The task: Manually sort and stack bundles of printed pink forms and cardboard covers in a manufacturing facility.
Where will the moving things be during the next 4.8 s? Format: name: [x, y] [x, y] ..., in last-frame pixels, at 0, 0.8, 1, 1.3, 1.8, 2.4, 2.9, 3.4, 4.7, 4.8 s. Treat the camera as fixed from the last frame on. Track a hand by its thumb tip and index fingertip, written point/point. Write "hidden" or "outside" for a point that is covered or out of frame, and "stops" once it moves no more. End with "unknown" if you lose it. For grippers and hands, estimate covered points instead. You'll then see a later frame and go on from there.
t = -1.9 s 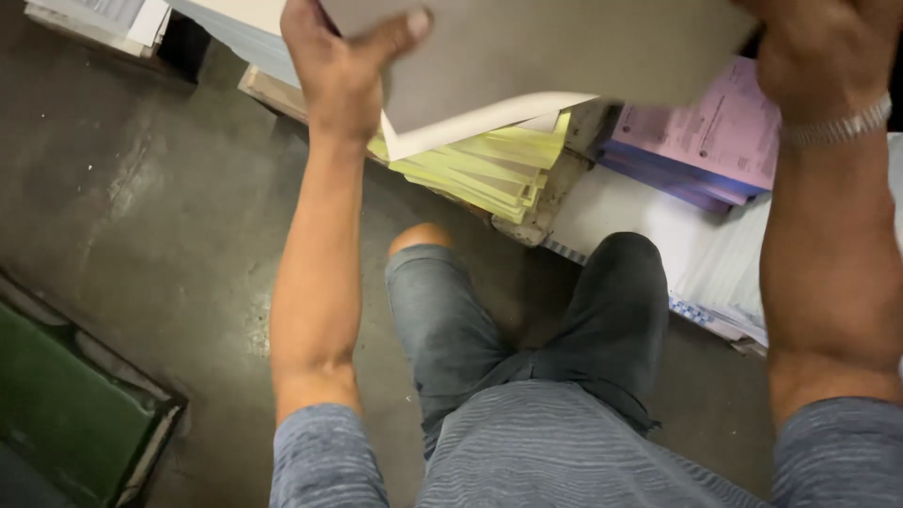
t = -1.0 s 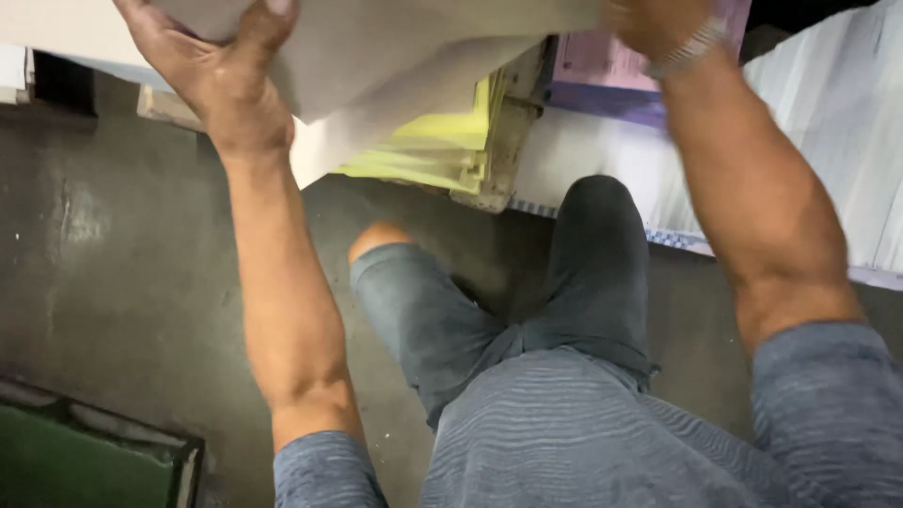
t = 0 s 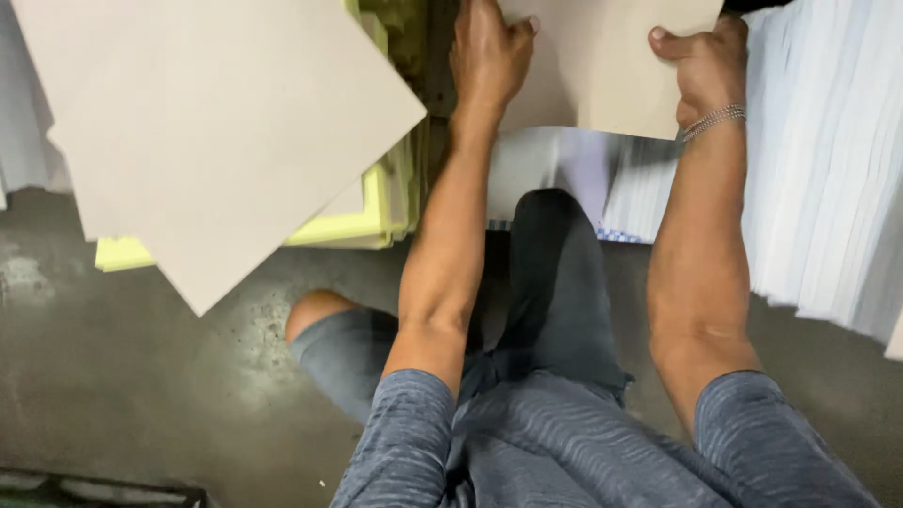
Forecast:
grey-beige cardboard sheet: [600, 59] [588, 47] [577, 48] [574, 51] [575, 57] [581, 38] [579, 43] [576, 17] [560, 107] [560, 107]
left hand: [529, 16]/outside [522, 18]/outside [517, 22]/outside [515, 20]/outside [515, 19]/outside [519, 23]/outside [554, 30]/outside [573, 63]/[543, 11] [294, 462]/[275, 481] [300, 474]/[274, 495]
right hand: [654, 29]/[675, 3] [644, 22]/[647, 13] [639, 26]/[645, 19] [655, 26]/[654, 26] [665, 38]/[666, 53] [662, 17]/outside outside outside [712, 94]/[714, 117] [708, 96]/[717, 106]

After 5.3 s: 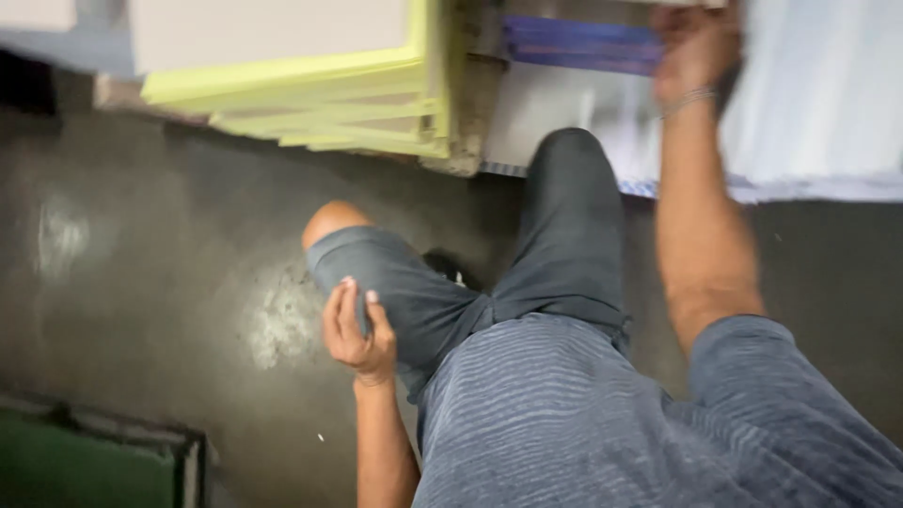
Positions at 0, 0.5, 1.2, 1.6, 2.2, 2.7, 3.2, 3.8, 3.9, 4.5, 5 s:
grey-beige cardboard sheet: [586, 8] [586, 8] [586, 8] [586, 8] [597, 9] [598, 11] [606, 12] [614, 12] [611, 10] outside outside
grey-beige cardboard sheet: hidden [556, 210] [168, 63] [190, 43] stops
left hand: [367, 294]/[350, 283] [509, 267]/[499, 238] [82, 140]/[55, 130] [522, 87]/[508, 65] [503, 33]/[497, 47] [502, 29]/[501, 37] [509, 22]/[506, 33] [518, 28]/[512, 50] [515, 27]/[509, 47] [510, 35]/[509, 47] [518, 24]/[494, 18]
right hand: [713, 7]/outside [643, 235]/[640, 230] [682, 39]/[649, 70] [678, 46]/[658, 61] [676, 55]/[662, 67] [675, 59]/[661, 70] [681, 61]/[673, 72] [688, 81]/[673, 86] [682, 98]/[666, 101] [671, 66]/[701, 42] [659, 83]/[696, 30]

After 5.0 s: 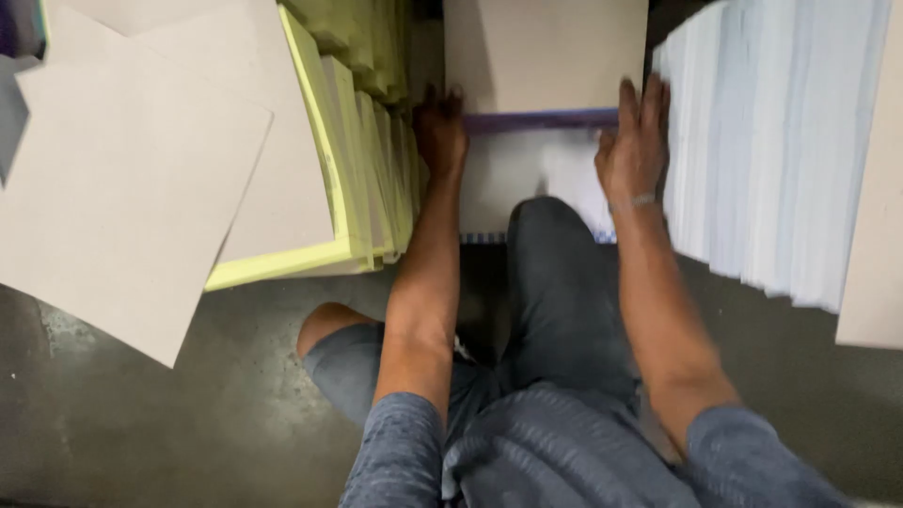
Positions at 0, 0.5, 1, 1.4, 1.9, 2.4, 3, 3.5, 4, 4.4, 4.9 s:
grey-beige cardboard sheet: [545, 51] [542, 41] [534, 41] [510, 56] [510, 56] [510, 56] [510, 56] hidden hidden hidden hidden
grey-beige cardboard sheet: [120, 190] [120, 190] [120, 190] [120, 190] [73, 253] outside outside outside outside outside outside
left hand: [455, 83]/[431, 78] [477, 108]/[466, 76] [477, 117]/[451, 67] [306, 363]/[297, 360] [117, 346]/[127, 322] outside outside outside outside outside outside
right hand: [606, 122]/[632, 70] [615, 106]/[613, 74] [597, 75]/[598, 72] [549, 236]/[547, 230] [504, 282]/[513, 279] [415, 479]/[438, 445] outside outside outside outside unknown

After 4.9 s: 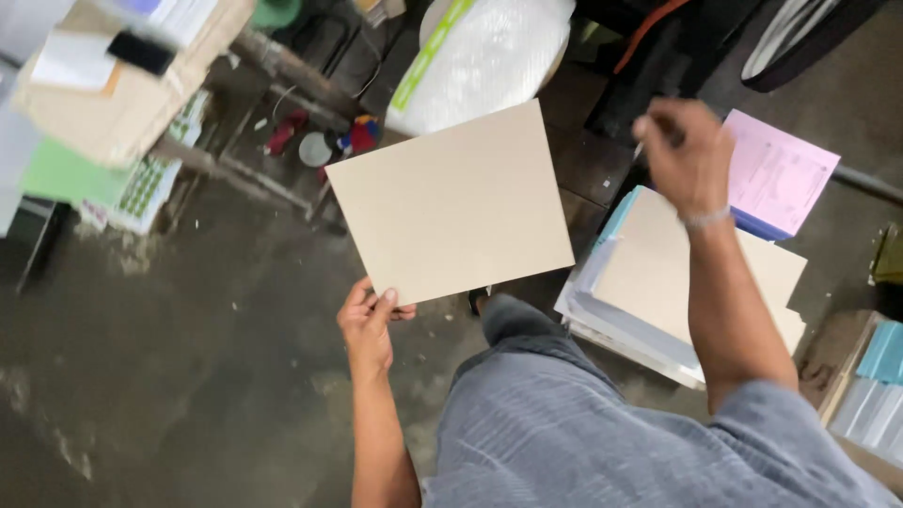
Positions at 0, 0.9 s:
grey-beige cardboard sheet: [454, 203] outside
left hand: [392, 292]/[386, 276] outside
right hand: [637, 129]/[648, 116] outside

